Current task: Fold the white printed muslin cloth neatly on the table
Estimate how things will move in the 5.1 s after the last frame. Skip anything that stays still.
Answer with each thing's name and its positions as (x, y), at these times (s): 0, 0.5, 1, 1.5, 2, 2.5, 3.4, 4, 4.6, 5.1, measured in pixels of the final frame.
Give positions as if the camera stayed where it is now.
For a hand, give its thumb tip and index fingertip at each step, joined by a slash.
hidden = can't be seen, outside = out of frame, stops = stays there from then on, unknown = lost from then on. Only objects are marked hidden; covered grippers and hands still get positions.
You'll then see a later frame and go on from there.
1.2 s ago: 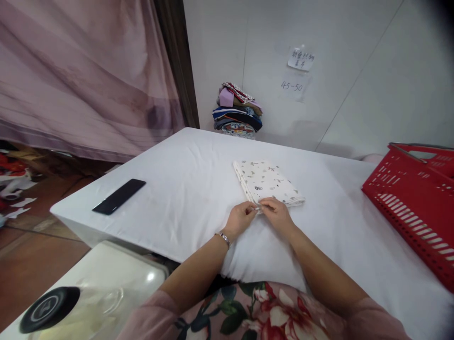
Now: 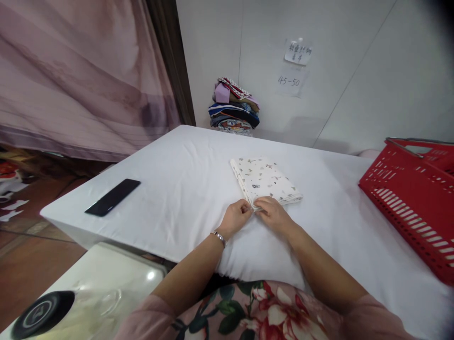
right hand: (260, 210)/(252, 207) (259, 207)/(254, 205) (258, 208)/(253, 206) (256, 209)/(252, 206) (259, 206)/(255, 204) (259, 205)/(255, 203) (257, 211)/(252, 201) (262, 205)/(256, 198) stops

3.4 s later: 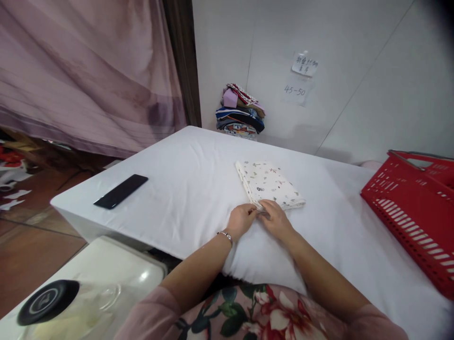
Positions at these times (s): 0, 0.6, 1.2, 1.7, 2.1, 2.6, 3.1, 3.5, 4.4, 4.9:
right hand: (261, 213)/(257, 203) (266, 207)/(261, 201) (265, 207)/(260, 200) (265, 206)/(261, 200) (264, 208)/(258, 201) (265, 208)/(258, 199) (266, 206)/(262, 196) stops

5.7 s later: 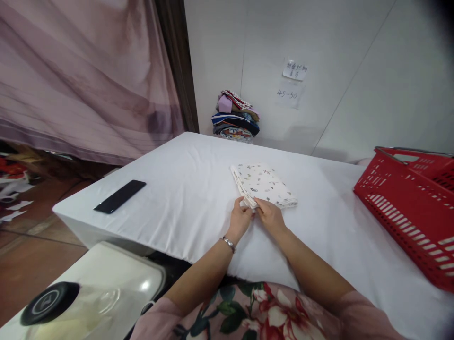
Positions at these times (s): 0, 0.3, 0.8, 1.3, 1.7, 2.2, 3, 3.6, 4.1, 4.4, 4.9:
white muslin cloth with small prints: (262, 186) (262, 186) (258, 188) (266, 194) (267, 191) (268, 193) (267, 192) (267, 192) (269, 193) (269, 192) (260, 196)
left hand: (251, 209)/(245, 199) (253, 201)/(244, 198) (250, 207)/(243, 202) (264, 219)/(259, 218) (270, 222)/(269, 224) (231, 187)/(232, 185) (229, 177)/(233, 174) (228, 177)/(232, 174) (242, 183)/(245, 178) (240, 181)/(243, 178) (233, 176)/(233, 176)
right hand: (259, 208)/(252, 199) (258, 210)/(249, 206) (280, 198)/(277, 193) (293, 196)/(292, 189) (263, 211)/(258, 200) (258, 228)/(253, 210) (260, 228)/(250, 212) (263, 228)/(249, 214) (263, 228)/(250, 215) (262, 228)/(249, 214) (283, 205)/(284, 194)

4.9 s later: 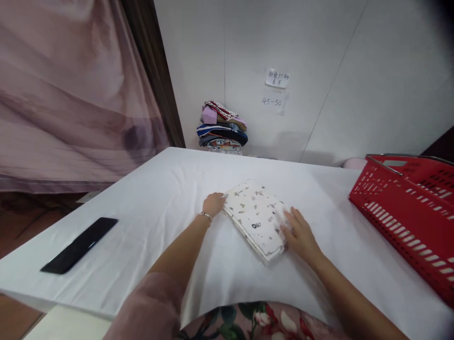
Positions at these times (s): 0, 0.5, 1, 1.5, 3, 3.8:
left hand: (224, 198)/(224, 196) (216, 224)/(212, 216) (234, 234)/(236, 231) (233, 235)/(235, 235) (286, 244)/(281, 245) (289, 249)/(285, 253)
right hand: (282, 229)/(282, 215) (281, 207)/(276, 197) (272, 240)/(266, 237) (278, 246)/(272, 244) (285, 215)/(288, 217) (291, 220)/(291, 221)

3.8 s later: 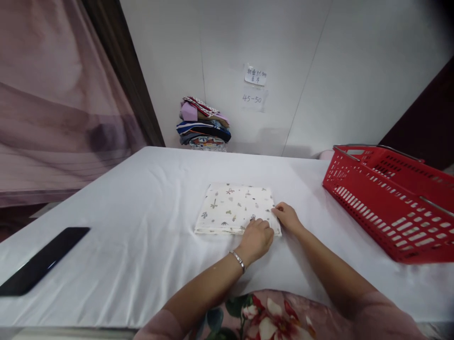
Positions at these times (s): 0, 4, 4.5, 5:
white muslin cloth with small prints: (238, 209) (226, 214) stops
mushroom-print white cloth: hidden (432, 131) (316, 131) (295, 185)
red plastic basket: (392, 202) (416, 206) (359, 194) (324, 187)
left hand: (272, 234)/(269, 238) (363, 209)/(375, 192) unknown
right hand: (274, 209)/(274, 210) outside (374, 56)/(367, 55) (285, 117)/(278, 105)

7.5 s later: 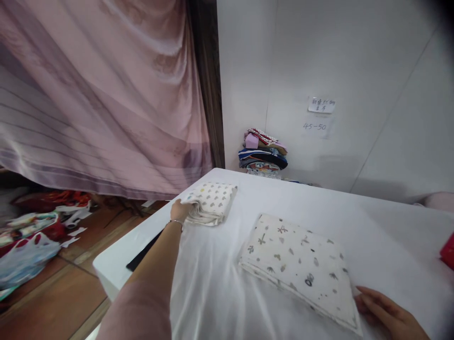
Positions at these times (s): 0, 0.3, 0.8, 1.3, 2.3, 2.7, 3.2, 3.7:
white muslin cloth with small prints: (298, 267) (298, 267) (298, 262) (305, 250) (315, 256) stops
right hand: (362, 294)/(356, 289) (352, 283)/(350, 276) (337, 278)/(333, 264) (351, 257)/(349, 247) (339, 279)/(330, 280) stops

